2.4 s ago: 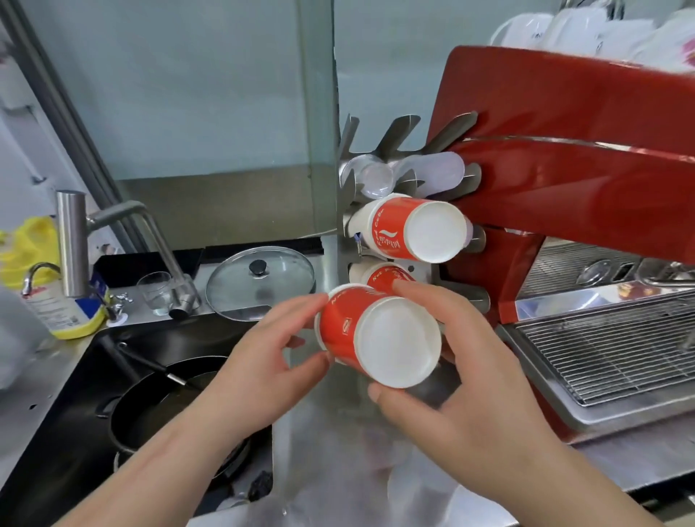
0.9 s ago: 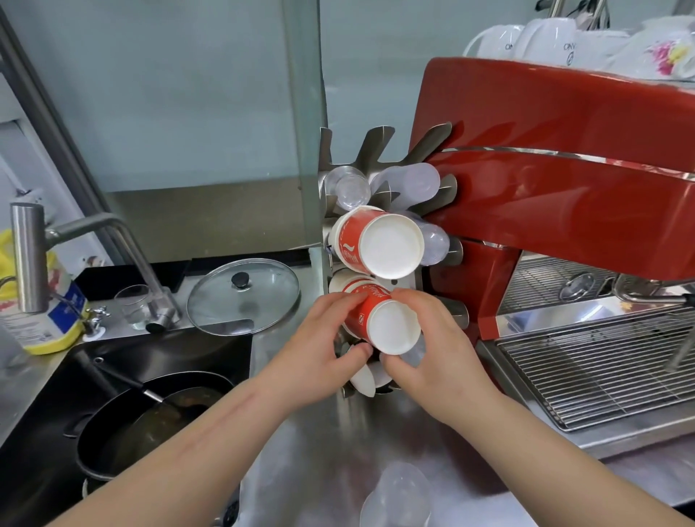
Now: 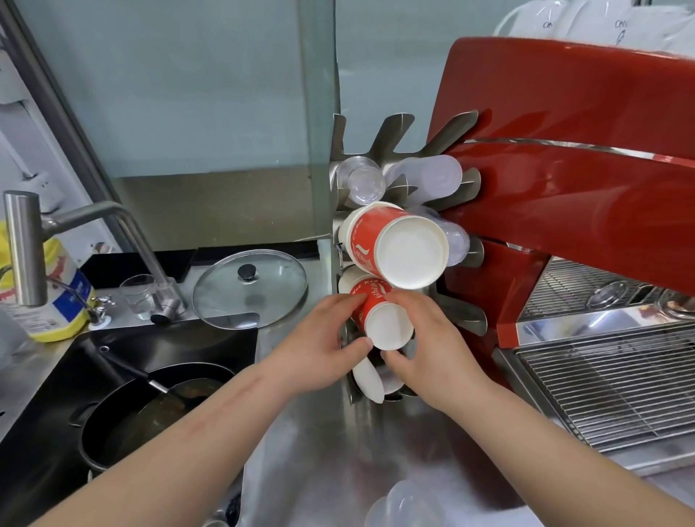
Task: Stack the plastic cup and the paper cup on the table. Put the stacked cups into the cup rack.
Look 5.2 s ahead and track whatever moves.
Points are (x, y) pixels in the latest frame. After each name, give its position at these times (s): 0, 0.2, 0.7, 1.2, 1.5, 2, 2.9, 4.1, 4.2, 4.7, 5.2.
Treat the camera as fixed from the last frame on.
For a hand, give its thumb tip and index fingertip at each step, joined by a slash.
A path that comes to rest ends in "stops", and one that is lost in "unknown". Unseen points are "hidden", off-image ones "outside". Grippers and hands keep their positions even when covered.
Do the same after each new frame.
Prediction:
tall frosted plastic cup: (404, 509) (404, 509) (404, 509) (404, 509) (404, 509) outside (445, 501) (544, 242) (560, 206) (559, 69) (500, 87)
left hand: (369, 337)/(363, 288) (372, 336)/(365, 288) (360, 340)/(368, 305) (365, 475)/(377, 443) (383, 518)/(401, 438) outside/(432, 478) outside/(441, 474) (574, 329)/(631, 235) (583, 291)/(661, 180) (556, 135)/outside (486, 121)/(535, 7)
right hand: (383, 347)/(382, 295) (383, 346)/(380, 291) (396, 353)/(381, 293) (419, 402)/(417, 366) (448, 491)/(431, 460) outside/(404, 503) outside/(466, 485) outside outside (659, 74)/outside (531, 80)/outside

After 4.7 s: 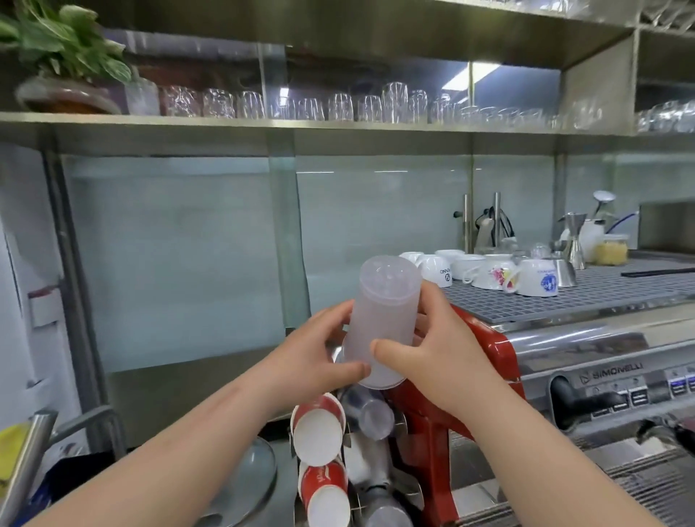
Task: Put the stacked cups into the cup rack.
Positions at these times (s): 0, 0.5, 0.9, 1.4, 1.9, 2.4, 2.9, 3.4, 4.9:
tall frosted plastic cup: (382, 319) (367, 317) (365, 330) (367, 338) (367, 342) (363, 347) (360, 354) (359, 355) (357, 361)
left hand: (368, 364)/(381, 305) (354, 346)/(364, 294) (354, 353)/(364, 305) (358, 354)/(368, 316) (352, 351)/(364, 321) (351, 349)/(363, 321) (350, 355)/(361, 333) (350, 356)/(360, 334) (183, 436)/(216, 415)
right hand: (377, 350)/(388, 285) (358, 335)/(371, 278) (355, 353)/(372, 305) (360, 358)/(372, 317) (364, 362)/(369, 319) (361, 364)/(365, 329) (364, 366)/(366, 333) (362, 363)/(368, 339) (236, 403)/(237, 387)

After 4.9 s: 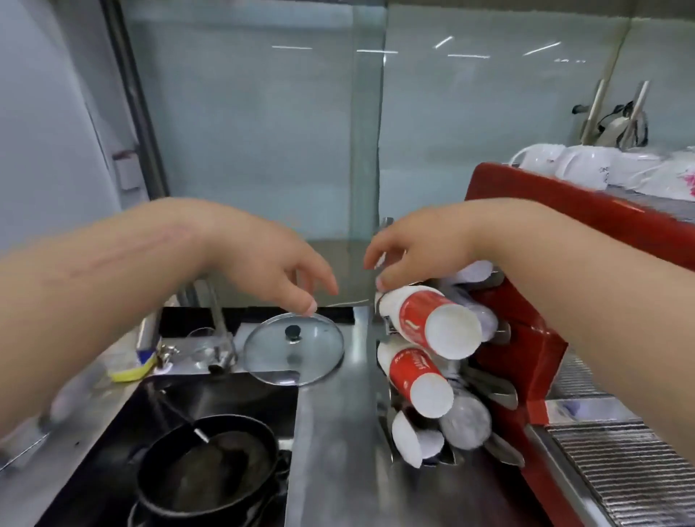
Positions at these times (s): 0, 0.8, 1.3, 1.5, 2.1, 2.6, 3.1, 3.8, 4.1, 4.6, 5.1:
clear plastic cup: hidden outside outside outside (311, 500) (320, 321) (396, 177) (423, 209) (420, 226) (411, 239) (413, 249)
left hand: (319, 309)/(342, 293) outside outside outside outside/(309, 464) (324, 346)/(330, 306) (390, 207)/(398, 173) (409, 230)/(421, 185) (407, 241)/(418, 205) (401, 251)/(411, 225) (400, 259)/(411, 233)
right hand: (371, 285)/(362, 270) outside outside outside outside/(315, 460) (313, 300)/(330, 241) (398, 162)/(411, 104) (428, 229)/(430, 173) (428, 246)/(426, 203) (414, 258)/(412, 221) (417, 262)/(417, 228)

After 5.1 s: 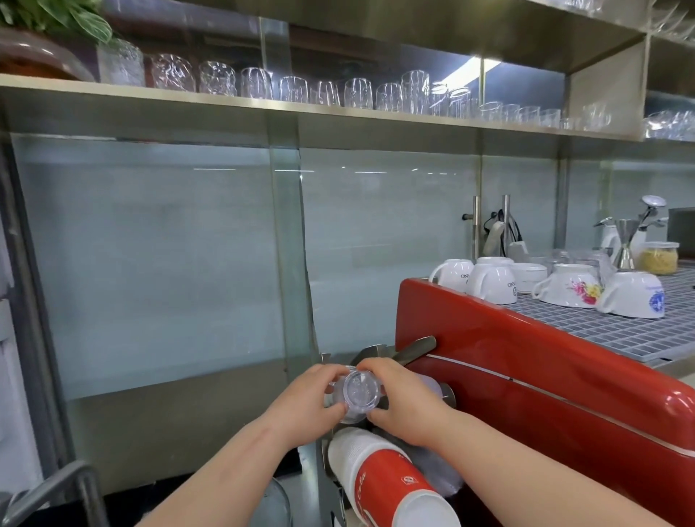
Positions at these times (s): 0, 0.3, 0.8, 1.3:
left hand: (345, 405)/(352, 369) (340, 407)/(349, 375) (339, 404)/(348, 382) (338, 401)/(345, 380)

